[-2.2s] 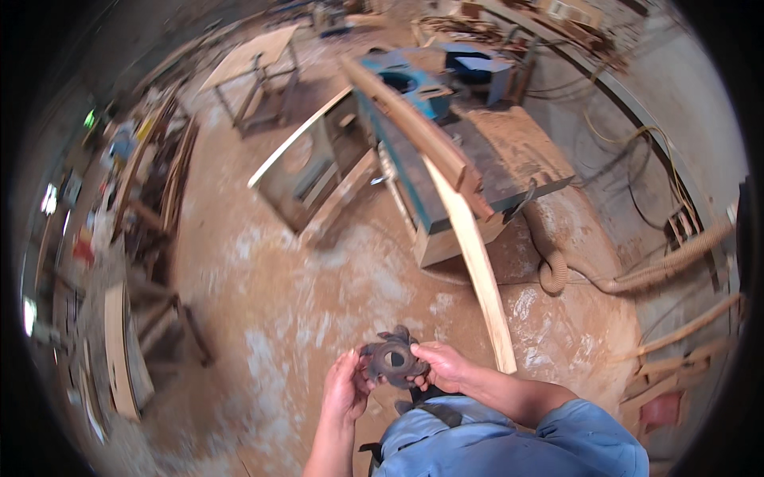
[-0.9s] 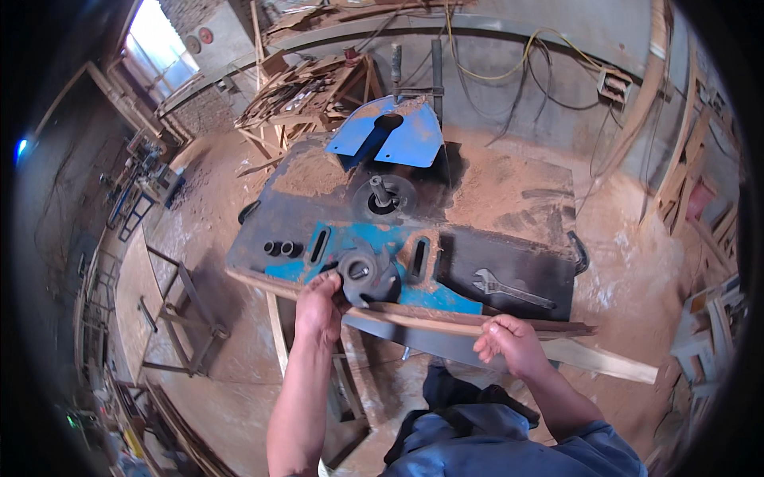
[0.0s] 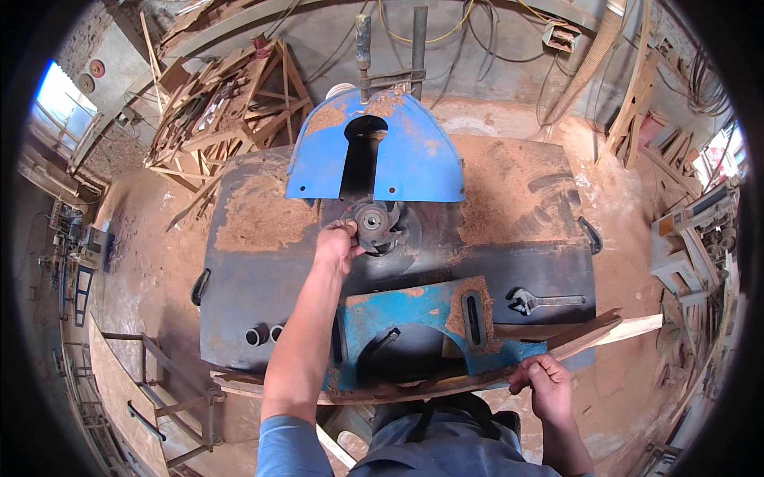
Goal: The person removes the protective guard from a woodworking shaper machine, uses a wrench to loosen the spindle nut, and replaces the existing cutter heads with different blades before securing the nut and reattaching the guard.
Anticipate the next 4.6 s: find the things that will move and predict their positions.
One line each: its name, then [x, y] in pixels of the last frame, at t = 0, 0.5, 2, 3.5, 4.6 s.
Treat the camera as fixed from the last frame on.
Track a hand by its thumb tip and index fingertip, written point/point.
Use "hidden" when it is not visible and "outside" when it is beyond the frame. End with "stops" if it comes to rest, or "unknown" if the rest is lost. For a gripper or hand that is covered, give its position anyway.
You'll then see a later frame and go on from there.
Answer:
left hand: [352, 221]/[356, 221] [354, 218]/[357, 225] [353, 222]/[357, 233] [346, 242]/[336, 235] [306, 349]/[299, 368]
right hand: [532, 362]/[523, 366] [533, 355]/[524, 360] [395, 210]/[401, 223] [413, 243]/[425, 235] [485, 347]/[512, 349]

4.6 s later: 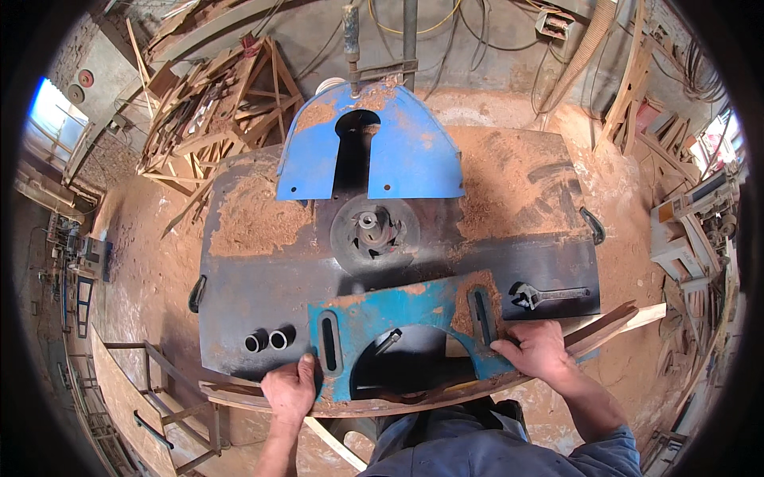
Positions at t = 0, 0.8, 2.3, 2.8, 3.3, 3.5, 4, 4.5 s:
teal fence with wooden strip: [409, 358] [376, 276] [374, 238] [374, 240] [383, 243] stops
metal spacer sleeve: [255, 342] [255, 342] [255, 342] [255, 342] [255, 342] [255, 342] [259, 340] [352, 240]
left hand: [308, 354]/[302, 374] [278, 248]/[273, 271] [302, 209]/[293, 224] [296, 353]/[265, 331] [299, 341]/[278, 326] [299, 341]/[276, 325] [270, 350]/[251, 328] [361, 254]/[342, 220]
right hand: [491, 347]/[519, 347] [459, 246]/[486, 265] [457, 190]/[468, 188] [455, 188]/[467, 189] [457, 190]/[469, 191] [456, 189]/[467, 189] [456, 191]/[469, 191] [448, 195]/[467, 203]

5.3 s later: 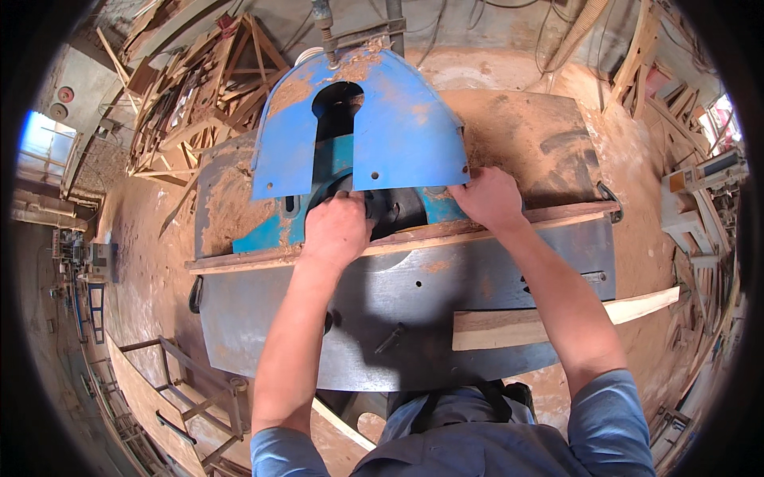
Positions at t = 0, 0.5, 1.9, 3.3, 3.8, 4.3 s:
metal spacer sleeve: [358, 209] [350, 192] hidden [366, 210] stops
metal spacer sleeve: [326, 322] hidden [354, 203] [358, 206] stops
left hand: [367, 222]/[354, 200] [368, 218]/[363, 182] [370, 215]/[345, 187] [373, 218]/[355, 194] [371, 219]/[357, 191] [371, 220]/[348, 199]

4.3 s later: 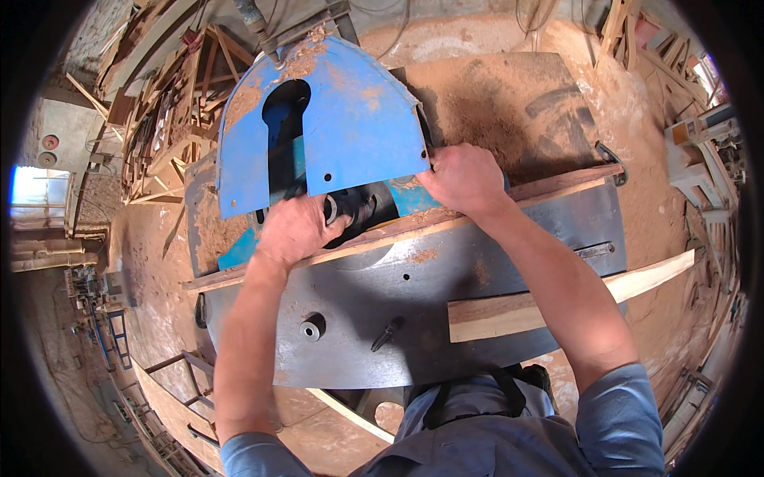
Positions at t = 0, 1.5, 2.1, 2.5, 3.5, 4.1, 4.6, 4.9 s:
metal cap collar with small hole: [312, 328] [312, 328] [298, 301] [324, 214] [321, 213] stops
dark spindle bolt: [386, 335] [386, 335] [386, 335] [386, 335] [386, 335] [386, 335] [297, 246] [302, 211]
left hand: [345, 220]/[320, 201] [301, 266]/[290, 250] [317, 304]/[287, 287] [338, 222]/[311, 205] [331, 231]/[312, 206] [368, 294]/[341, 268] [294, 255]/[282, 240] [301, 214]/[291, 198]
right hand: [419, 165]/[442, 175] [418, 152]/[445, 169] [411, 155]/[443, 172] [414, 152]/[440, 169] [418, 168]/[441, 180] [412, 150]/[446, 169] [411, 151]/[443, 169] [411, 157]/[445, 174]

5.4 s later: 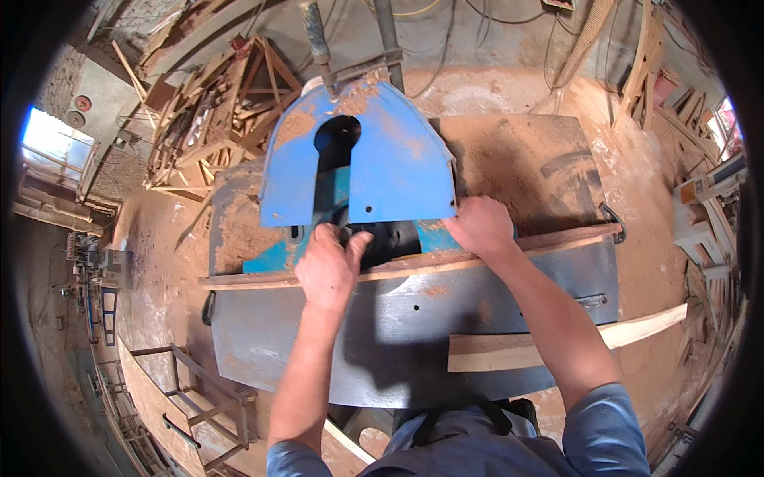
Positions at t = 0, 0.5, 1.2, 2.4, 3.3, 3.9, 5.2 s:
left hand: [362, 240]/[333, 233] [358, 236]/[341, 223] [358, 235]/[340, 225] [362, 235]/[348, 223] [353, 234]/[336, 229] [354, 239]/[345, 225] [353, 237]/[338, 223]

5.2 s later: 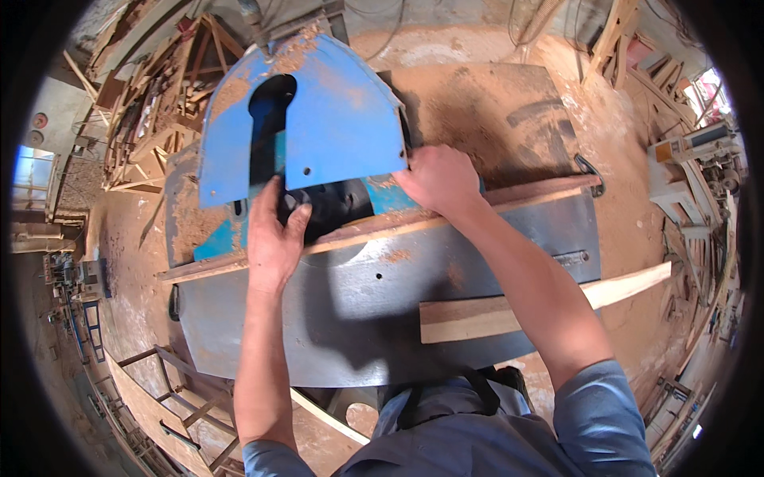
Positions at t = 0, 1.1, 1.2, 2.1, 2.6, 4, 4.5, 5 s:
adjustable wrench: [566, 260] [566, 260] [566, 260] [566, 260] [566, 260] [539, 261] [538, 264] [396, 276]
left hand: [303, 205]/[287, 191] [299, 209]/[286, 196] [303, 205]/[290, 196] [299, 198]/[282, 189] [301, 201]/[287, 192] [304, 205]/[284, 200] [305, 202]/[295, 195] [244, 278]/[238, 266]
right hand: [401, 168]/[421, 178] [390, 153]/[422, 176] [389, 154]/[423, 176] [391, 160]/[424, 176] [390, 164]/[421, 178] [544, 267]/[536, 252] [547, 271]/[548, 265] [386, 259]/[392, 276]

